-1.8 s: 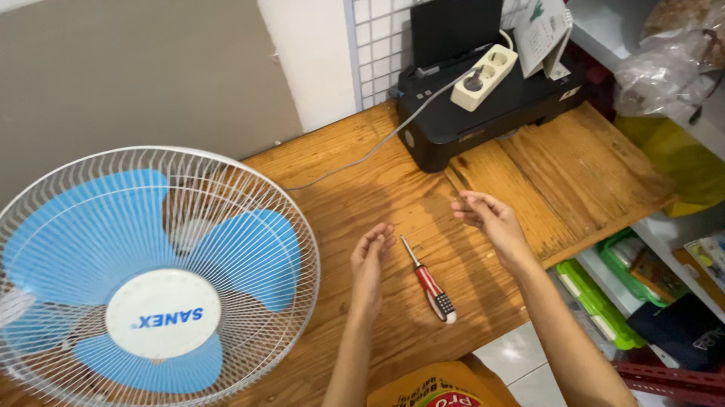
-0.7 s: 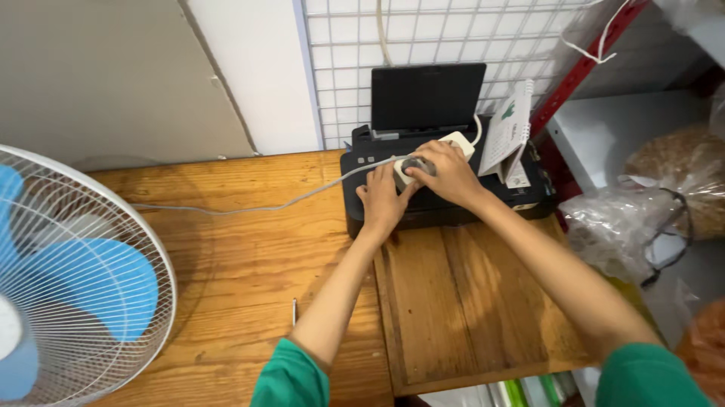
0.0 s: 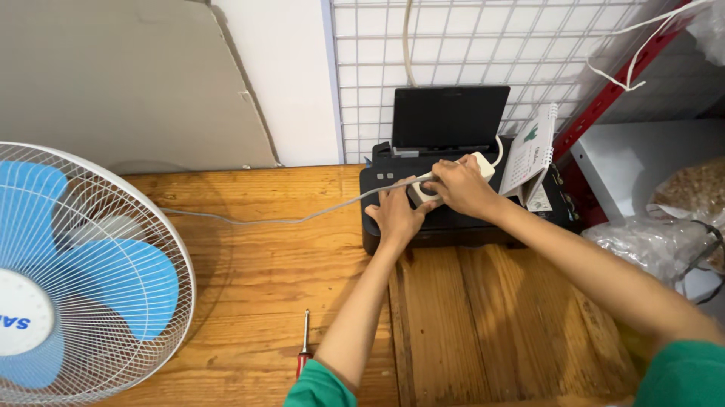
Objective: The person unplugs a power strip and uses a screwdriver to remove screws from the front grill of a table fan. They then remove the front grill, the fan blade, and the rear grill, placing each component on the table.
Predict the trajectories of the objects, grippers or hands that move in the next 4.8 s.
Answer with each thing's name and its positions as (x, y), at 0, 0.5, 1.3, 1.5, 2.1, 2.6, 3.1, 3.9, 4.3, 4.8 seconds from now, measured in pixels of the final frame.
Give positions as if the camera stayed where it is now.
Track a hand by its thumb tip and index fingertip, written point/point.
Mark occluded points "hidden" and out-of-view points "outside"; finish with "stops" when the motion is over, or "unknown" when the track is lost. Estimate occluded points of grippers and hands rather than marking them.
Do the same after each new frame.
white and blue table fan: (57, 275) (57, 275) (57, 275) (57, 275) (57, 275) (57, 275) (57, 275) (57, 275) (57, 275) (44, 218)
screwdriver with stars-and-stripes handle: (304, 357) (304, 357) (304, 357) (304, 357) (304, 357) (304, 357) (294, 363) outside outside outside
gray plug with cord: (431, 184) (428, 184) (416, 205) (417, 198) (377, 294) (380, 338) stops
left hand: (434, 206)/(413, 180) (434, 206)/(410, 182) (413, 245)/(395, 212) (395, 249)/(387, 226) (325, 309)/(328, 295) (296, 348)/(303, 338) outside/(221, 397) outside outside outside
right hand: (427, 186)/(440, 185) (427, 185)/(441, 183) (433, 189)/(438, 187) (407, 204)/(414, 186) (366, 300)/(369, 294) (315, 368)/(332, 353) (276, 391)/(297, 378) outside outside outside

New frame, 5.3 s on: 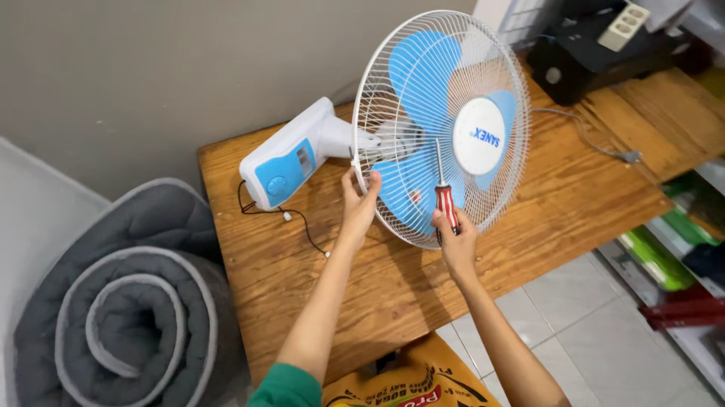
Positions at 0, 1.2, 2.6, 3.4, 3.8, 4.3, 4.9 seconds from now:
white and blue table fan: (417, 136) (429, 130) (438, 122) stops
screwdriver with stars-and-stripes handle: (444, 200) (415, 199) (407, 161) (402, 167) (399, 164) (401, 164) (407, 159)
left hand: (377, 173)/(358, 166) (395, 123)/(387, 94) (404, 100)/(403, 68) (400, 104)/(400, 103) stops
right hand: (437, 212)/(436, 215) (406, 215)/(416, 209) (394, 174)/(414, 168) (419, 175)/(396, 178) (409, 175)/(394, 167) (410, 172)/(388, 179) (398, 173)/(416, 171)

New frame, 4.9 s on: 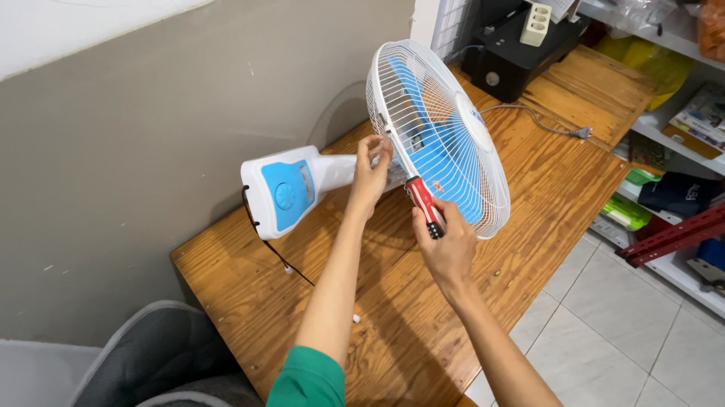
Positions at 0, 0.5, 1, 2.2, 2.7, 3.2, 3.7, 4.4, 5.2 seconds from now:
left hand: (387, 145)/(382, 142) (402, 139)/(380, 135) (397, 140)/(379, 137) (399, 145)/(381, 137) (399, 149)/(382, 141) (396, 150)/(384, 140) (397, 148)/(385, 138) (396, 147)/(382, 138) (392, 141)/(383, 136)
right hand: (418, 210)/(434, 202) (417, 205)/(429, 195) (439, 199)/(405, 200) (465, 197)/(423, 227) (426, 207)/(430, 189) (425, 210)/(434, 198) (434, 200)/(418, 207) (438, 201)/(408, 209) (431, 199)/(416, 205)

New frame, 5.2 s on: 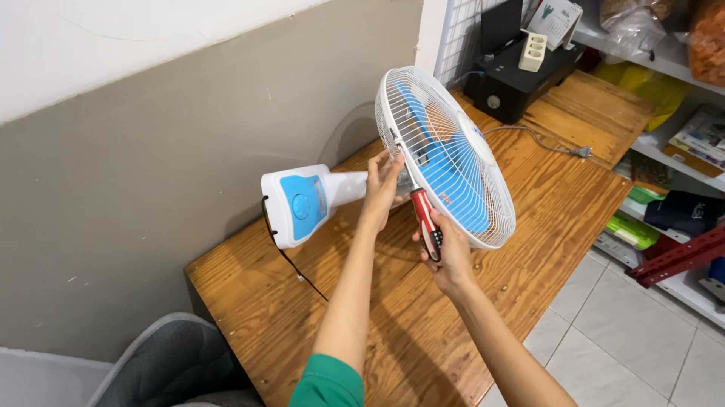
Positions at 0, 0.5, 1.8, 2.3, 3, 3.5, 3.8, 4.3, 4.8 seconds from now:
right hand: (437, 211)/(422, 217) (428, 210)/(425, 216) (423, 223)/(428, 205) (478, 208)/(433, 205) (431, 223)/(440, 199) (462, 199)/(428, 210) (449, 204)/(432, 212) (425, 219)/(439, 198) (468, 211)/(430, 216)

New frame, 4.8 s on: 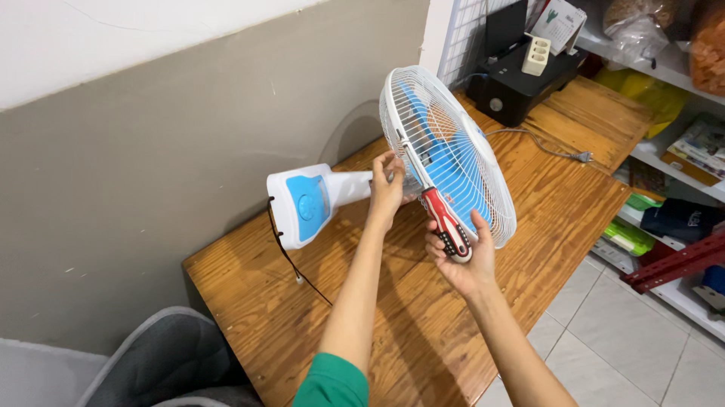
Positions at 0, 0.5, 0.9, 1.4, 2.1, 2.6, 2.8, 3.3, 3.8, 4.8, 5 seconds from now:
right hand: (473, 211)/(435, 215) (443, 213)/(447, 193) (436, 219)/(449, 196) (468, 217)/(430, 213) (436, 221)/(447, 208) (467, 218)/(429, 218) (453, 223)/(447, 209) (452, 220)/(451, 209) (451, 214)/(428, 220) (472, 220)/(434, 222) (458, 220)/(433, 232)

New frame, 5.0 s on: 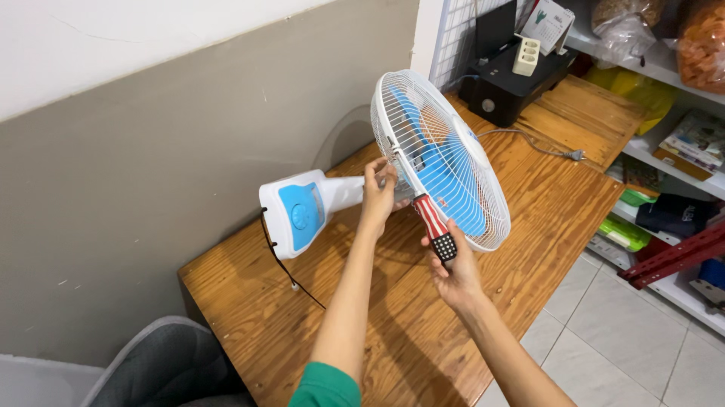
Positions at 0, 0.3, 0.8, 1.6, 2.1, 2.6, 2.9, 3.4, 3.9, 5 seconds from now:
right hand: (451, 220)/(427, 233) (426, 233)/(438, 218) (474, 217)/(429, 217) (427, 230)/(442, 210) (457, 228)/(428, 224) (448, 223)/(428, 237) (427, 234)/(443, 218) (458, 233)/(432, 226) (449, 222)/(427, 228) (461, 226)/(428, 224)

